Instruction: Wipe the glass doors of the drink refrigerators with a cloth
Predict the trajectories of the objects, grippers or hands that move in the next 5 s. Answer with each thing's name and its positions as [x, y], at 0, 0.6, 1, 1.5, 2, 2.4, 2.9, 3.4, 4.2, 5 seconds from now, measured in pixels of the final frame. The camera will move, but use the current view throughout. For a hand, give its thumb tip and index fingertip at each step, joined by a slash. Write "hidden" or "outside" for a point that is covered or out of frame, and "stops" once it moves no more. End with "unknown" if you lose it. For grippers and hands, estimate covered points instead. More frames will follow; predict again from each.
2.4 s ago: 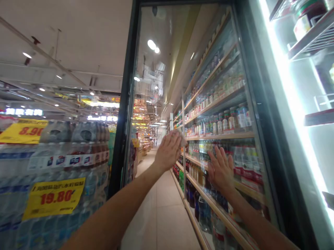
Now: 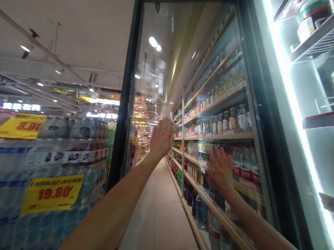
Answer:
small pale cleaning cloth: [169, 126] [184, 144] [176, 139] [185, 137] [176, 127] [237, 125] [212, 126] [199, 135] [246, 142] [237, 146]
left hand: [175, 138]/[174, 127] [180, 153]/[185, 142] [175, 149]/[177, 136] [185, 147]/[188, 135] [161, 145]/[158, 131] [163, 146]/[160, 133] [163, 146]/[161, 132] [163, 146]/[161, 132] [164, 146]/[160, 134] [168, 156]/[163, 142]
right hand: [209, 163]/[209, 151] [209, 163]/[209, 150] [209, 163]/[209, 151] [210, 163]/[208, 150] [167, 139]/[167, 128] [225, 134]/[228, 124] [208, 138]/[206, 128] [198, 147]/[193, 136] [232, 147]/[236, 136] [219, 155]/[223, 142]

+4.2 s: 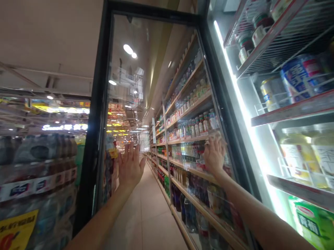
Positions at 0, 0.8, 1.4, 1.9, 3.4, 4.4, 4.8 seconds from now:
small pale cleaning cloth: [216, 142] [210, 148] [188, 159] [200, 159] [189, 191] [208, 198] [208, 212]
left hand: [144, 157]/[138, 146] [148, 167]/[142, 153] [153, 176]/[147, 161] [158, 192]/[152, 174] [162, 212]/[157, 189] [167, 223]/[160, 200] [167, 226]/[160, 204]
right hand: [206, 149]/[208, 139] [197, 158]/[198, 146] [192, 171]/[187, 160] [196, 175]/[191, 163] [189, 210]/[182, 195] [205, 218]/[201, 200] [210, 230]/[203, 212]

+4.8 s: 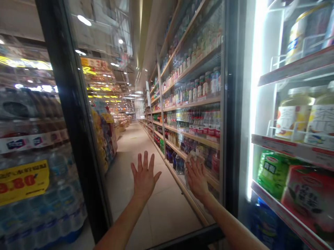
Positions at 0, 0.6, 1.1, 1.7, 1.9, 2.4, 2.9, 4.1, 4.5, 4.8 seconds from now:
small pale cleaning cloth: [193, 161] [201, 155] [166, 167] [133, 145] [109, 167] [93, 117] [126, 86] [203, 85] [183, 100] [199, 102]
left hand: [159, 170]/[153, 156] [160, 178]/[156, 161] [144, 182]/[139, 166] [110, 188]/[107, 172] [102, 188]/[99, 172] [93, 167]/[84, 151] [112, 147]/[104, 128] [126, 142]/[114, 121] stops
right hand: [193, 172]/[190, 161] [191, 171]/[190, 159] [165, 178]/[160, 167] [133, 167]/[126, 157] [114, 179]/[101, 172] [94, 139]/[86, 128] [119, 105]/[113, 92] [195, 96]/[196, 87] [187, 110]/[184, 100] [197, 111]/[195, 100]

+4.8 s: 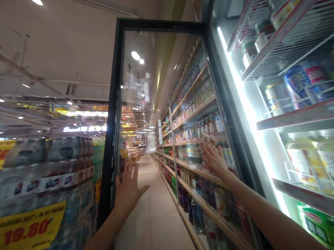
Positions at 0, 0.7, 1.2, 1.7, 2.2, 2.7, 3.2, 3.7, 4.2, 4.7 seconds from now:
small pale cleaning cloth: [208, 144] [199, 159] [218, 159] [236, 198] [250, 224] [229, 183] [192, 164] [181, 148] [152, 179] [138, 158]
left hand: [145, 183]/[137, 165] [149, 191]/[140, 171] [152, 193]/[142, 173] [161, 211]/[155, 191] [177, 227]/[177, 202] [155, 207]/[158, 186] [154, 200]/[155, 180] [149, 199]/[150, 179] [135, 202]/[135, 183] [124, 198]/[121, 180]
right hand: [207, 152]/[204, 142] [203, 171]/[196, 161] [213, 174]/[210, 162] [227, 204]/[229, 190] [240, 236]/[241, 218] [221, 191]/[221, 178] [189, 179]/[182, 168] [177, 168]/[174, 156] [156, 190]/[146, 183] [138, 177]/[131, 167]

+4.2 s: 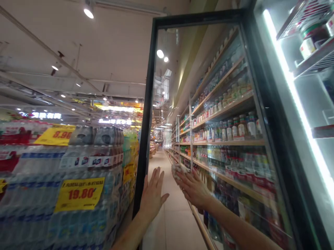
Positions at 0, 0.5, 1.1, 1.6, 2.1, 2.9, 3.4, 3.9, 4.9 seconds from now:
small pale cleaning cloth: [178, 172] [166, 150] [156, 148] [208, 134] [223, 134] [242, 156] [231, 165] [270, 201] [244, 226]
left hand: [162, 189]/[163, 172] [153, 183]/[152, 167] [152, 175]/[152, 159] [171, 167]/[169, 150] [192, 165]/[189, 149] [202, 182]/[197, 160] [202, 190]/[200, 168] [203, 205]/[201, 182] [204, 228]/[199, 201]
right hand: [182, 183]/[173, 174] [166, 167]/[160, 157] [153, 159]/[149, 150] [198, 146]/[199, 135] [224, 144]/[221, 134] [232, 168]/[230, 154] [232, 180]/[228, 166] [250, 212]/[253, 196] [238, 248]/[234, 226]

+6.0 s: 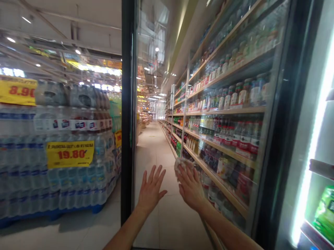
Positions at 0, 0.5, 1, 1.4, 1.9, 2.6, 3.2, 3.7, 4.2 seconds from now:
small pale cleaning cloth: [183, 167] [165, 165] [146, 158] [139, 158] [152, 122] [214, 121] [222, 129] [259, 123] [223, 112]
left hand: [167, 190]/[165, 171] [157, 186]/[152, 167] [139, 184]/[132, 167] [127, 178]/[118, 161] [144, 152]/[138, 132] [172, 152]/[169, 131] [179, 149]/[174, 130] [181, 151]/[174, 130] [182, 144]/[180, 129]
right hand: [180, 187]/[175, 174] [165, 182]/[158, 171] [146, 179]/[139, 167] [140, 173]/[132, 163] [149, 142]/[144, 132] [197, 136]/[200, 123] [213, 142]/[211, 131] [242, 128]/[249, 118] [215, 124]/[214, 112]

